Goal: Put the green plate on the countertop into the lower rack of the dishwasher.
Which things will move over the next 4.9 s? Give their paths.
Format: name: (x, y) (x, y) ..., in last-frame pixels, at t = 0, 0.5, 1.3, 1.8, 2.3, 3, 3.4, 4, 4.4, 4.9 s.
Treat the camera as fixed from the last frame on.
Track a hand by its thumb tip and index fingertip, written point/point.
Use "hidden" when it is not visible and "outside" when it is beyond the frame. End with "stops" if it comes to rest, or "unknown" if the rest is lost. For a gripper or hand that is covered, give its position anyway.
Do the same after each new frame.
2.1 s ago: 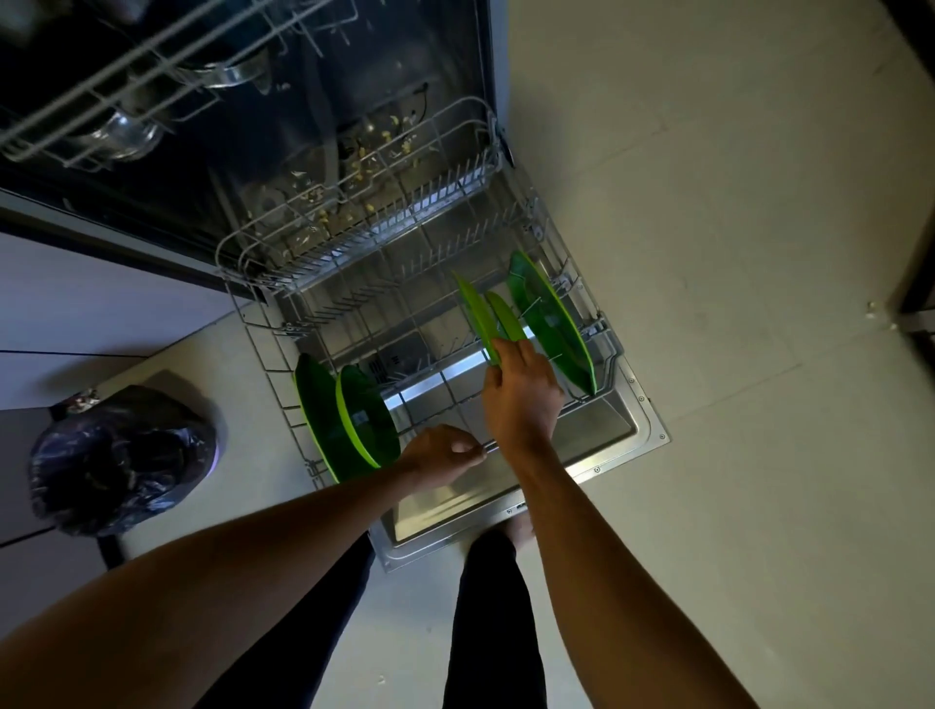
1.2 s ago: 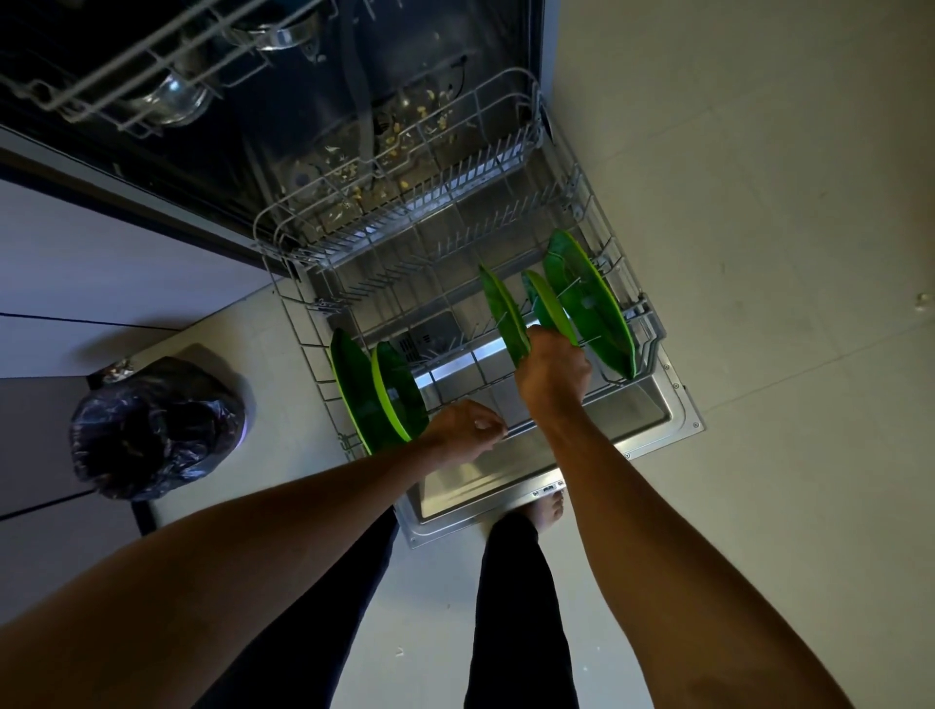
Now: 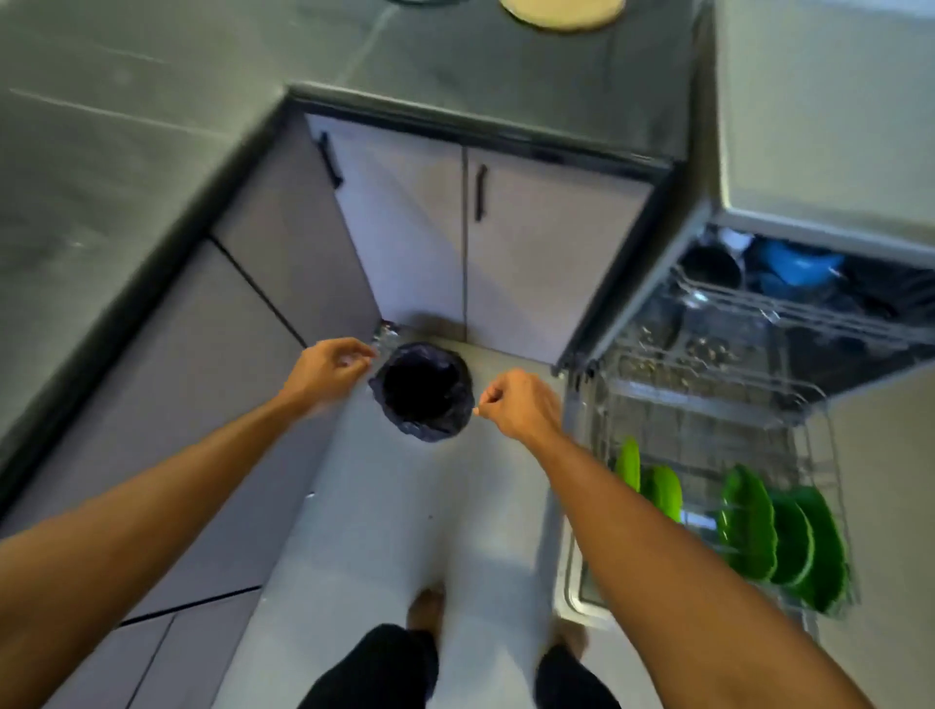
green leaf-shaped plate: hidden outside outside outside (4, 76) (525, 219) (703, 450) (752, 527) (795, 538) (756, 517)
left hand: (369, 364)/(377, 363) (71, 263)/(76, 249) outside outside outside (402, 288)/(410, 283) (582, 438)/(598, 437) (661, 491)/(673, 502) (707, 535)/(709, 540) (728, 574)/(720, 560)
right hand: (473, 412)/(485, 416) (186, 228)/(192, 237) outside outside (45, 80)/(43, 79) (570, 210)/(565, 235) (756, 445)/(751, 458) (804, 539)/(796, 544) (828, 539)/(837, 537) (794, 502)/(789, 504)

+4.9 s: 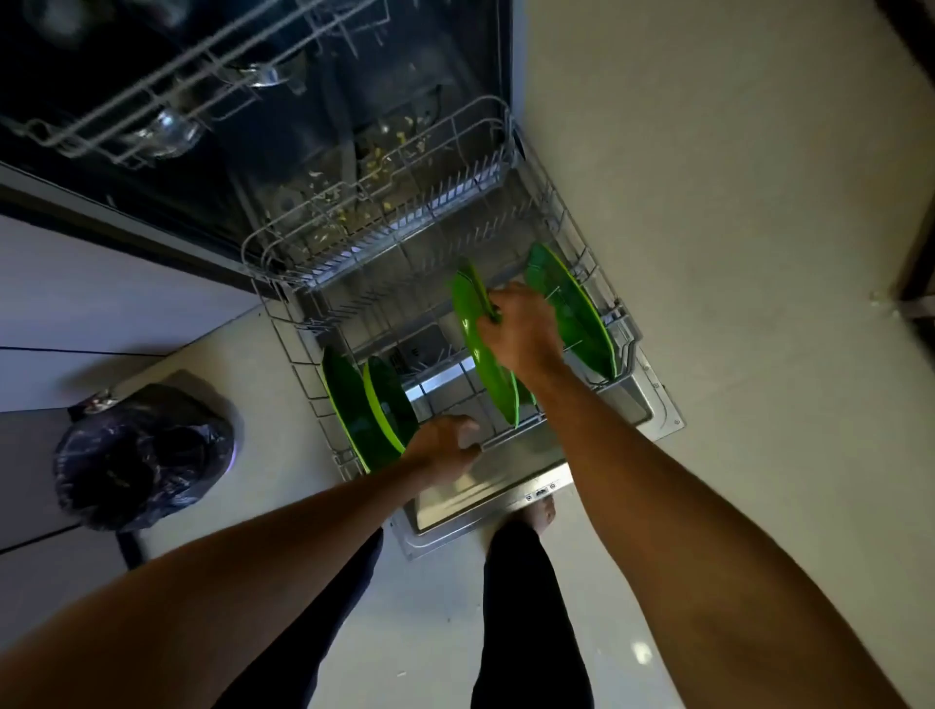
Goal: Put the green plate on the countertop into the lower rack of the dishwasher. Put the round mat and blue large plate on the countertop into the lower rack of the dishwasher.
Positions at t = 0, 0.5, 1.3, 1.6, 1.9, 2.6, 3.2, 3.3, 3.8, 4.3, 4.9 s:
left hand: (478, 445)/(476, 424) (490, 442)/(489, 440) (465, 446)/(470, 447) (392, 450)/(400, 451) (197, 529)/(213, 520) outside outside outside outside outside outside
right hand: (478, 316)/(483, 317) (485, 336)/(487, 332) (492, 368)/(500, 372) (485, 405)/(489, 407) (300, 494)/(317, 486) outside outside outside outside outside outside

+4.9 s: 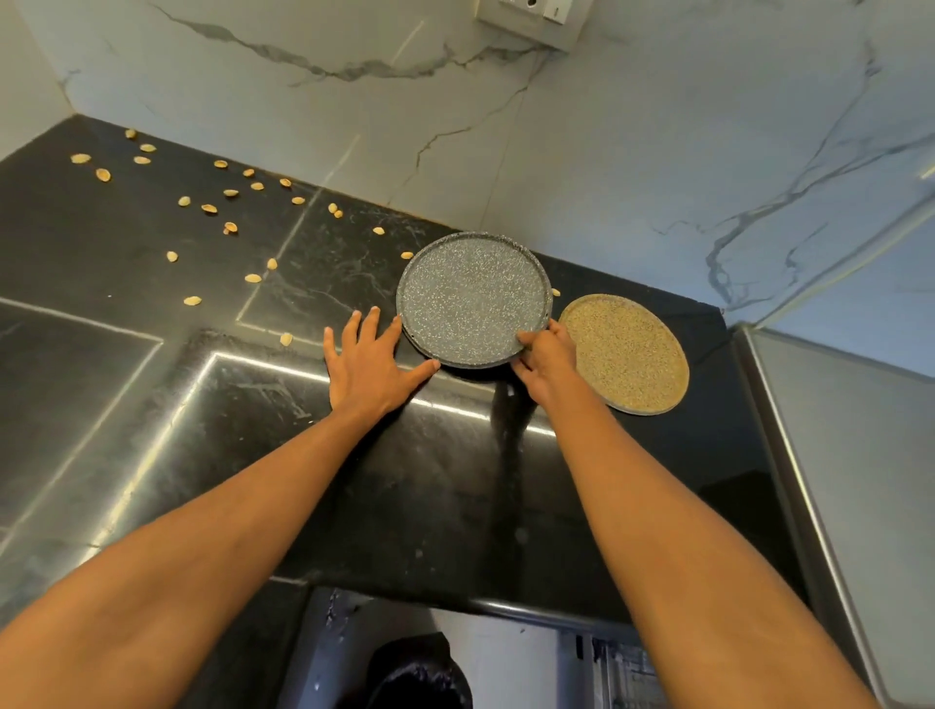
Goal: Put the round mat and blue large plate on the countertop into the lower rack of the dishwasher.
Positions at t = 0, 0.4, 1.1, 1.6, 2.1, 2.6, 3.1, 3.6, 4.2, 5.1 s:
grey speckled round mat: (473, 300) (512, 392) outside outside outside outside outside outside outside outside
left hand: (438, 360)/(397, 318) (440, 461)/(428, 432) outside outside outside outside outside outside outside outside
right hand: (516, 345)/(531, 319) (577, 441)/(576, 408) outside outside outside outside outside outside outside outside

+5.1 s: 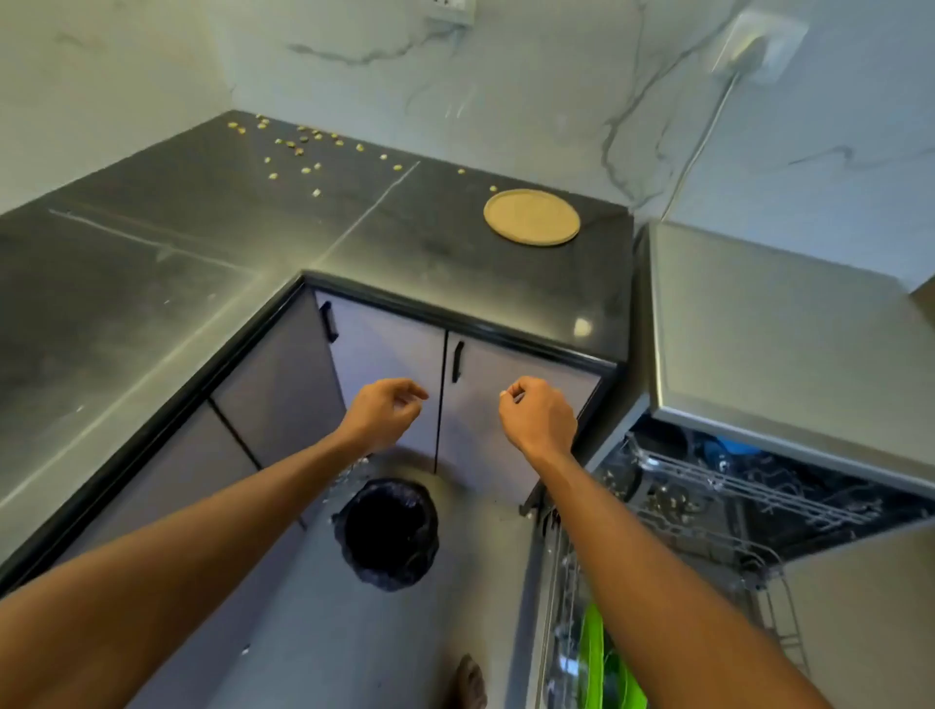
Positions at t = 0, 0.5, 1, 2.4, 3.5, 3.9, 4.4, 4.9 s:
tan speckled round mat: (532, 216) (532, 216) (534, 205) (608, 382) (774, 708) (741, 708) stops
left hand: (413, 403)/(426, 402) (481, 295)/(476, 282) (513, 227)/(492, 214) (537, 397)/(522, 378) outside outside outside outside
right hand: (510, 393)/(511, 408) (553, 302)/(563, 297) (567, 224)/(571, 236) (631, 417)/(640, 404) outside outside outside outside

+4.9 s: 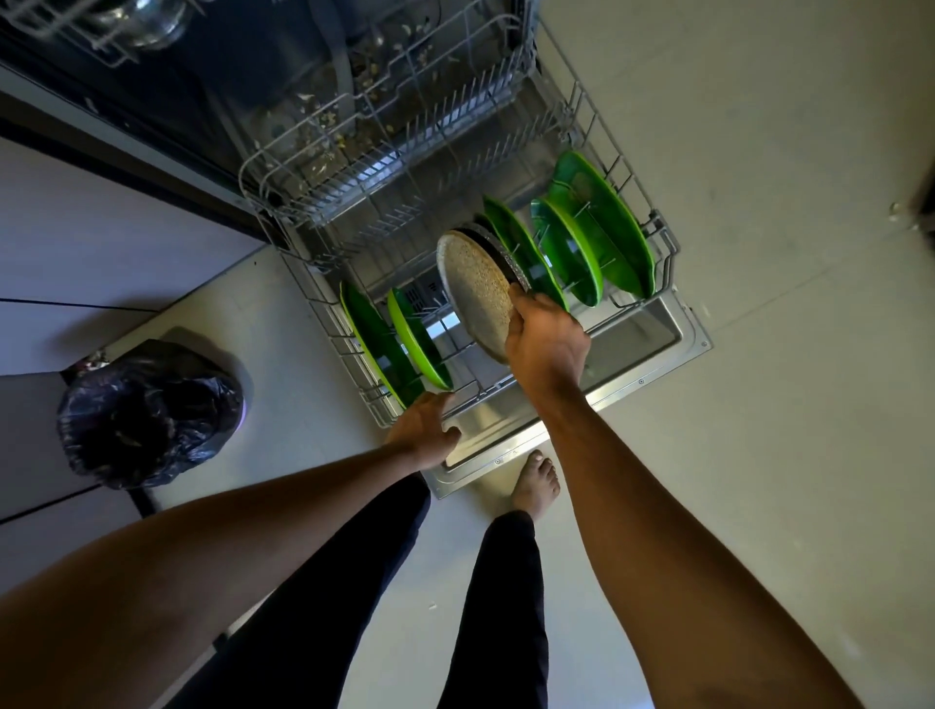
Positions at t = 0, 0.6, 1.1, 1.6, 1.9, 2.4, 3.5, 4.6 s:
tan speckled round mat: (478, 294) (467, 289) (441, 299) (426, 311) (441, 311) (447, 315) stops
left hand: (458, 427)/(453, 389) (450, 424)/(449, 395) (437, 430)/(435, 407) (432, 429)/(433, 406) (429, 432)/(430, 410) (422, 422)/(423, 408) outside outside
right hand: (513, 312)/(516, 286) (507, 306)/(512, 294) (467, 328)/(470, 325) (435, 344)/(437, 333) (436, 348)/(450, 331) (453, 331)/(482, 319) outside outside

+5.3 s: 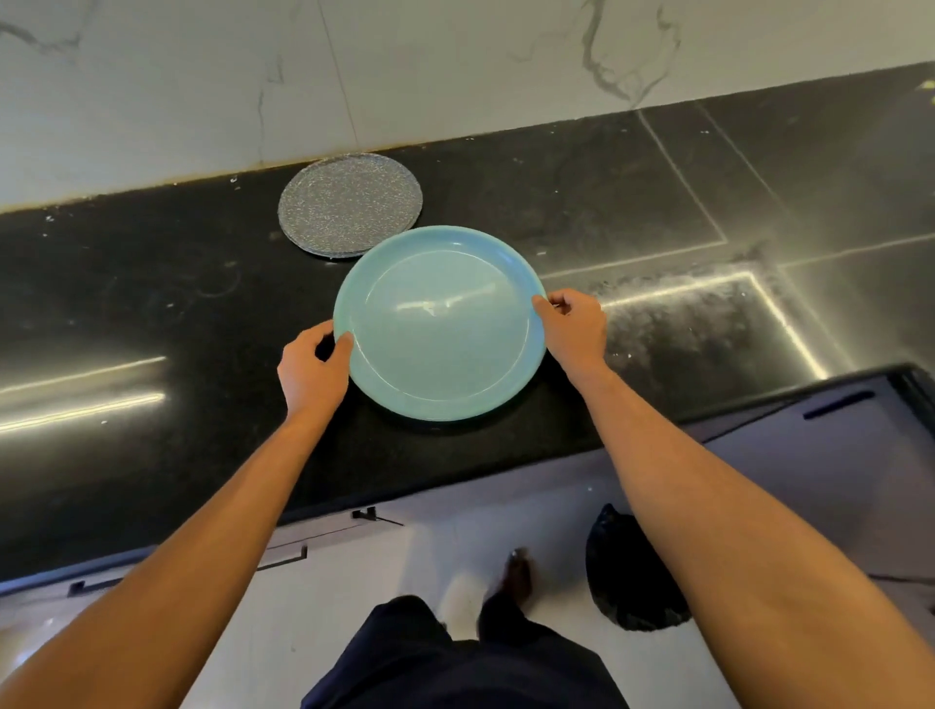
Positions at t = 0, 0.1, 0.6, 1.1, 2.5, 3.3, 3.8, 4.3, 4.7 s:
large light blue plate: (440, 323) (445, 335) (499, 516) outside outside outside outside outside outside
left hand: (347, 334)/(340, 320) (349, 343)/(345, 324) (408, 486)/(404, 451) outside outside outside outside outside outside
right hand: (538, 299)/(540, 316) (550, 323)/(549, 337) (629, 565)/(621, 580) outside outside outside outside outside outside

